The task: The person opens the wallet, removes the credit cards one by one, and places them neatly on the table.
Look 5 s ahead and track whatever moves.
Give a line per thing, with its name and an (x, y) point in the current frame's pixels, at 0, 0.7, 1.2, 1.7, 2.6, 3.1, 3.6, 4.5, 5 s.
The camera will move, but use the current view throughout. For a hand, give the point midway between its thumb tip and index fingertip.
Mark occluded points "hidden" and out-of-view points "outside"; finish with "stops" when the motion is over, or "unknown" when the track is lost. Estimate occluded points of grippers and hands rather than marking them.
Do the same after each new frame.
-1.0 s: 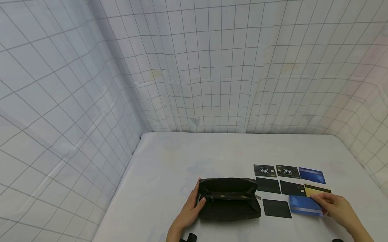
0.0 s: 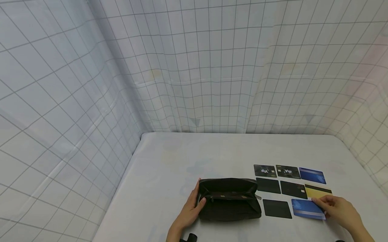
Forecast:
brown zippered wallet: (229, 199) (230, 199) hidden hidden hidden (228, 199) (228, 196) (228, 193) (228, 191)

